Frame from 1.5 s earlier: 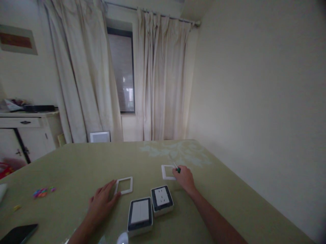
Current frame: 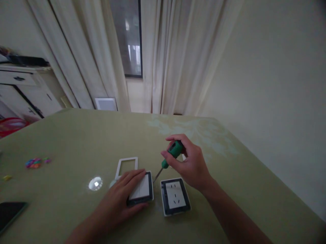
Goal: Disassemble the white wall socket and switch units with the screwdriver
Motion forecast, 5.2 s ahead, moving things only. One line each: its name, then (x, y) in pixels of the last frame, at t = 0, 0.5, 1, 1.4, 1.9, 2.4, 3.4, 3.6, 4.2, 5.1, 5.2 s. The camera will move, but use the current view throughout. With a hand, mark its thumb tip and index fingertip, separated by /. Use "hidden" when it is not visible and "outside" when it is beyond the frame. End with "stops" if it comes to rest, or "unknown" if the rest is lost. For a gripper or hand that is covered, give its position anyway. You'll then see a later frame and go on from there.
green-handled screwdriver: (168, 161) (161, 164) (163, 167) (161, 180) outside outside outside outside outside (189, 243) (188, 241)
white switch rocker cover: (145, 186) (144, 187) (143, 190) (143, 198) hidden hidden hidden hidden (95, 193) stops
white switch rocker cover: (136, 192) (135, 194) (136, 198) hidden hidden hidden (130, 218) (130, 218) hidden hidden (108, 192)
dark switch mechanism plate: (140, 188) (140, 190) (140, 192) (142, 194) hidden hidden (136, 239) (136, 239) (143, 237) (139, 226) (139, 226)
white switch back box: (141, 193) (141, 194) (141, 195) (142, 200) hidden hidden outside outside outside outside outside
left hand: (143, 202)/(147, 172) (142, 205)/(146, 173) (144, 201)/(148, 175) (148, 198)/(153, 180) outside/(161, 223) outside/(162, 229) (126, 173)/(125, 170) (117, 173)/(114, 168) (148, 220)/(158, 218) (119, 188)/(127, 183) (114, 193)/(121, 178)
right hand: (163, 153)/(166, 142) (158, 156)/(161, 147) (160, 159)/(165, 156) (154, 170)/(167, 173) outside outside outside outside outside (206, 232)/(194, 231) (206, 233)/(194, 231)

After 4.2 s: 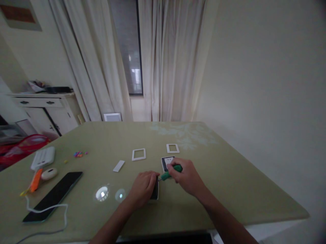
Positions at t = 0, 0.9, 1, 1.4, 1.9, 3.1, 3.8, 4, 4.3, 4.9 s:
green-handled screwdriver: (168, 174) (177, 182) (177, 181) (177, 181) (177, 181) (162, 148) (160, 147) (159, 149) (161, 148) (157, 152)
dark switch mechanism plate: (152, 189) (149, 188) (149, 188) (149, 188) (149, 188) (152, 181) stops
white switch back box: (152, 195) (149, 194) (149, 194) (149, 194) (149, 194) (153, 177) stops
left hand: (155, 173)/(161, 178) (134, 167)/(139, 164) (131, 170)/(135, 162) (126, 174)/(129, 166) (127, 168)/(130, 168) (154, 189)/(158, 166) (156, 188)/(159, 165) (156, 188)/(160, 165) (156, 188)/(159, 165) (155, 183)/(159, 166)
right hand: (167, 167)/(171, 174) (185, 171)/(181, 180) (184, 172)/(181, 180) (184, 171)/(181, 180) (185, 172)/(184, 176) (162, 142)/(163, 142) (155, 148)/(159, 150) (155, 150)/(156, 151) (156, 148)/(160, 151) (154, 151)/(154, 153)

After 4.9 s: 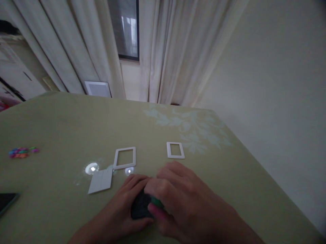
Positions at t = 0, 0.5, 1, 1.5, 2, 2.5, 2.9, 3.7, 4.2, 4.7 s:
green-handled screwdriver: (156, 201) (156, 197) (159, 197) (165, 183) (157, 193) (159, 205) (155, 196) (162, 196) (151, 191) (150, 192)
dark switch mechanism plate: (141, 203) (142, 202) (143, 203) (143, 202) (143, 203) (142, 208) (140, 212) (142, 210) stops
white switch back box: (143, 207) (143, 206) (144, 206) (144, 206) (144, 206) hidden hidden (143, 214) stops
left hand: (147, 214)/(155, 186) (147, 213)/(156, 184) (147, 214)/(156, 182) (147, 217)/(155, 182) (146, 215)/(155, 180) (151, 195)/(158, 198) (149, 196)/(153, 201) (152, 196)/(156, 197) (149, 195)/(152, 189) (150, 195)/(152, 198)
right hand: (149, 202)/(149, 197) (152, 200)/(154, 193) (158, 196)/(154, 190) (160, 189)/(157, 183) (160, 199)/(147, 183) (150, 216)/(136, 182) (149, 206)/(137, 179) (144, 207)/(139, 172) (142, 204)/(138, 169) (140, 209)/(138, 171)

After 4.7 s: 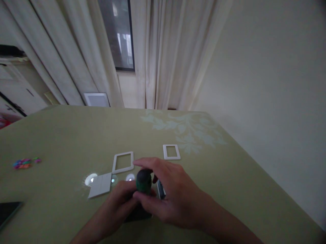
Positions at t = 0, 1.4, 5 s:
green-handled screwdriver: (144, 185) (138, 180) (142, 198)
dark switch mechanism plate: (139, 210) (139, 210) (149, 215)
white switch back box: (140, 214) (140, 214) (150, 219)
left hand: (146, 193)/(149, 197) (135, 190)/(141, 189) (143, 234)/(152, 205)
right hand: (135, 201)/(132, 167) (130, 192)/(128, 162) (134, 201)/(139, 196)

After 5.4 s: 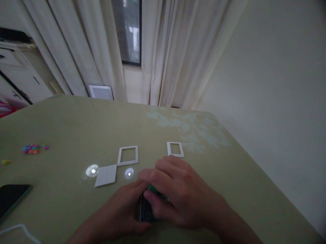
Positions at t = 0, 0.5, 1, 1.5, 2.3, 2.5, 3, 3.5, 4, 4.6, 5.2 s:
green-handled screwdriver: (152, 190) (156, 186) (155, 202) (156, 233) (153, 238) (153, 224) (154, 221) (143, 228) (172, 241) (209, 191) (199, 193)
dark switch mechanism plate: (152, 207) (152, 206) (151, 207) (155, 224) outside outside outside outside (155, 228) (156, 230) (144, 171)
white switch back box: (152, 211) (152, 210) (150, 212) (155, 233) outside outside outside outside (155, 237) (156, 239) (153, 231)
right hand: (147, 193)/(142, 181) (145, 195)/(141, 178) (143, 197)/(135, 183) (148, 228)/(138, 197) outside/(136, 188) (131, 237)/(135, 185) (132, 234)/(134, 189) outside/(123, 202) outside/(140, 201) (215, 164)/(210, 160) (192, 164)/(189, 164)

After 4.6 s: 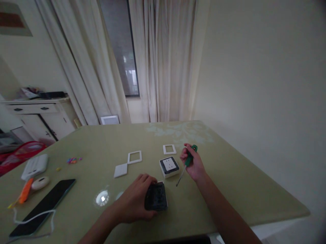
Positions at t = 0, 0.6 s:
dark switch mechanism plate: (156, 197) (144, 158)
left hand: (151, 213)/(158, 187) (146, 159)/(146, 154)
right hand: (185, 145)/(186, 145) (175, 150)/(175, 152)

